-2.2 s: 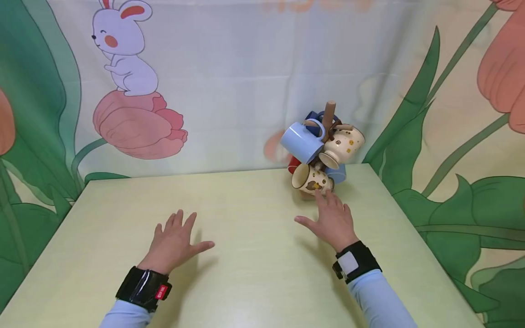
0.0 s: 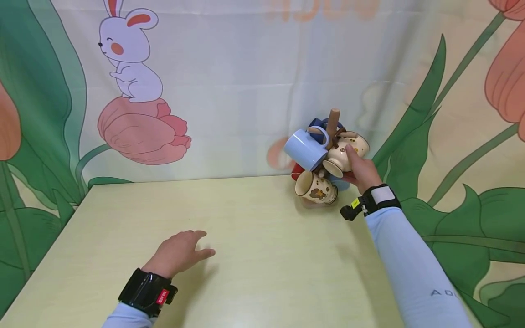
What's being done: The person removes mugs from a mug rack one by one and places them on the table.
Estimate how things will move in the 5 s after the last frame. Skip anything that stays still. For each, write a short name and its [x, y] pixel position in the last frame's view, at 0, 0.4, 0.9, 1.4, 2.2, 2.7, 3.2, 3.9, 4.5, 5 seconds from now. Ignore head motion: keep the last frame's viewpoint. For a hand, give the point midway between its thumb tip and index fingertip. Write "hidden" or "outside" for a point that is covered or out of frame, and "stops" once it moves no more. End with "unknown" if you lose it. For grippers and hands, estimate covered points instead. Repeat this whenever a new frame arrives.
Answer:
cream spotted mug with brown handle: [347, 154] [348, 153] [358, 151] [364, 159] [325, 186] [289, 201] [263, 219] [258, 224] [238, 221] [196, 209]
left hand: [210, 235] [209, 236] [214, 237] [217, 236] [223, 230] [233, 223] [245, 230] [243, 233] [225, 226] [192, 217]
right hand: [332, 153] [335, 152] [344, 152] [349, 159] [316, 180] [285, 196] [262, 215] [257, 220] [265, 225] [273, 242]

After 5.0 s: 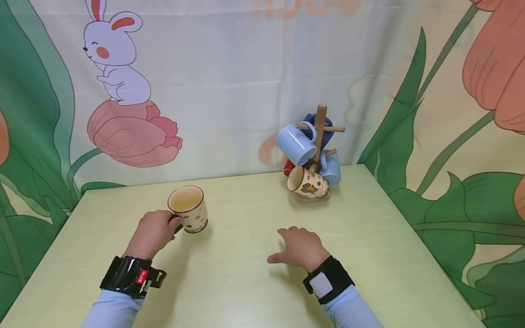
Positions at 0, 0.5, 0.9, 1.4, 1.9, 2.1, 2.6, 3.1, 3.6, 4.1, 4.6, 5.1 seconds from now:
cream spotted mug with brown handle: [189, 209] [156, 208] [143, 211] stops
left hand: [185, 216] [158, 215] [146, 217] [145, 219] [146, 220] [145, 221] [153, 234] [200, 242] [214, 239] [217, 237] [219, 229] [222, 221]
right hand: [267, 238] [268, 237] [270, 237] [270, 238] [272, 236] [272, 237] [273, 234] [278, 229] [286, 222] [292, 210] [301, 190] [309, 179]

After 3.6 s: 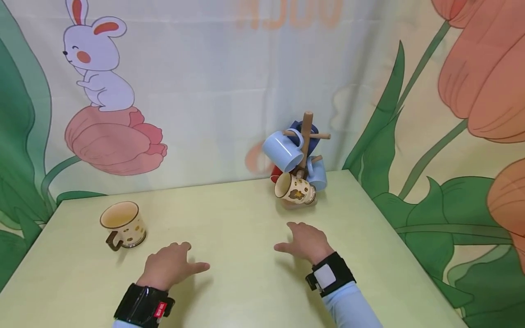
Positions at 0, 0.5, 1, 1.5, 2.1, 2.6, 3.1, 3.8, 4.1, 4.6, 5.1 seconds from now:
left hand: [201, 248] [204, 245] [206, 237] [209, 229] [212, 221] [219, 208] [224, 202] [218, 217] [215, 221] stops
right hand: [274, 228] [280, 216] [289, 195] [297, 184] [310, 145] [308, 140] [307, 139] [310, 132] [287, 143] [282, 143] [284, 150]

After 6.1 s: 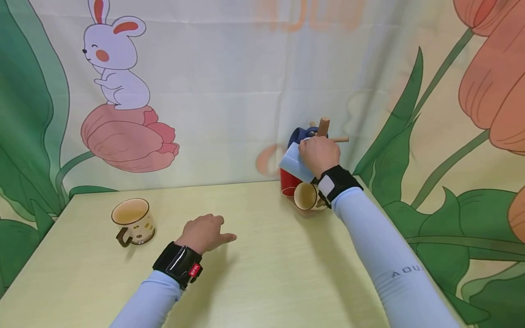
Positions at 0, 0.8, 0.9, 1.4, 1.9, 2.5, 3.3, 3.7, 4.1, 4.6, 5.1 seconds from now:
light blue mug with white interior: [296, 161] [304, 164] [304, 165] [306, 165] [307, 165] [313, 168] [321, 168] [320, 169] stops
right hand: [295, 149] [303, 153] [304, 154] [305, 154] [306, 154] [311, 155] [318, 153] [317, 155] [323, 169] [310, 174] [310, 170]

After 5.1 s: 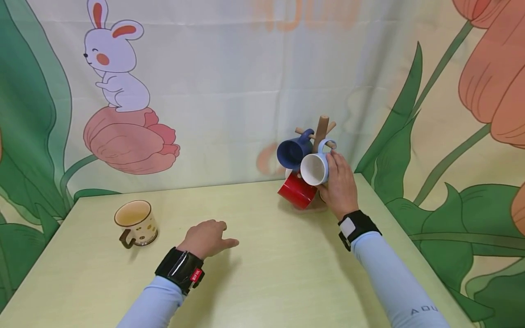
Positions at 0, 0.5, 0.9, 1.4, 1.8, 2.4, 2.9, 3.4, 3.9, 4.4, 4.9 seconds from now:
light blue mug with white interior: [317, 168] [317, 168] [322, 168] [330, 177] [320, 197] [288, 224] [268, 250] [267, 274] [266, 272] [245, 246] [209, 216]
right hand: [310, 169] [310, 170] [314, 171] [320, 179] [309, 195] [280, 217] [263, 236] [260, 253] [262, 250] [267, 231] [270, 229]

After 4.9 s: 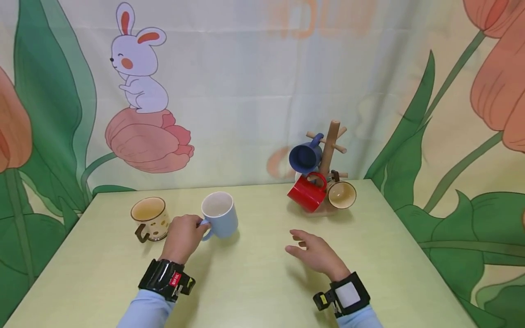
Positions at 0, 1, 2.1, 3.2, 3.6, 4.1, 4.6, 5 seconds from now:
light blue mug with white interior: [220, 215] [186, 215] stops
left hand: [209, 219] [183, 220] [185, 228] [226, 242] stops
right hand: [279, 231] [286, 233] [288, 233] [325, 172] [323, 151] stops

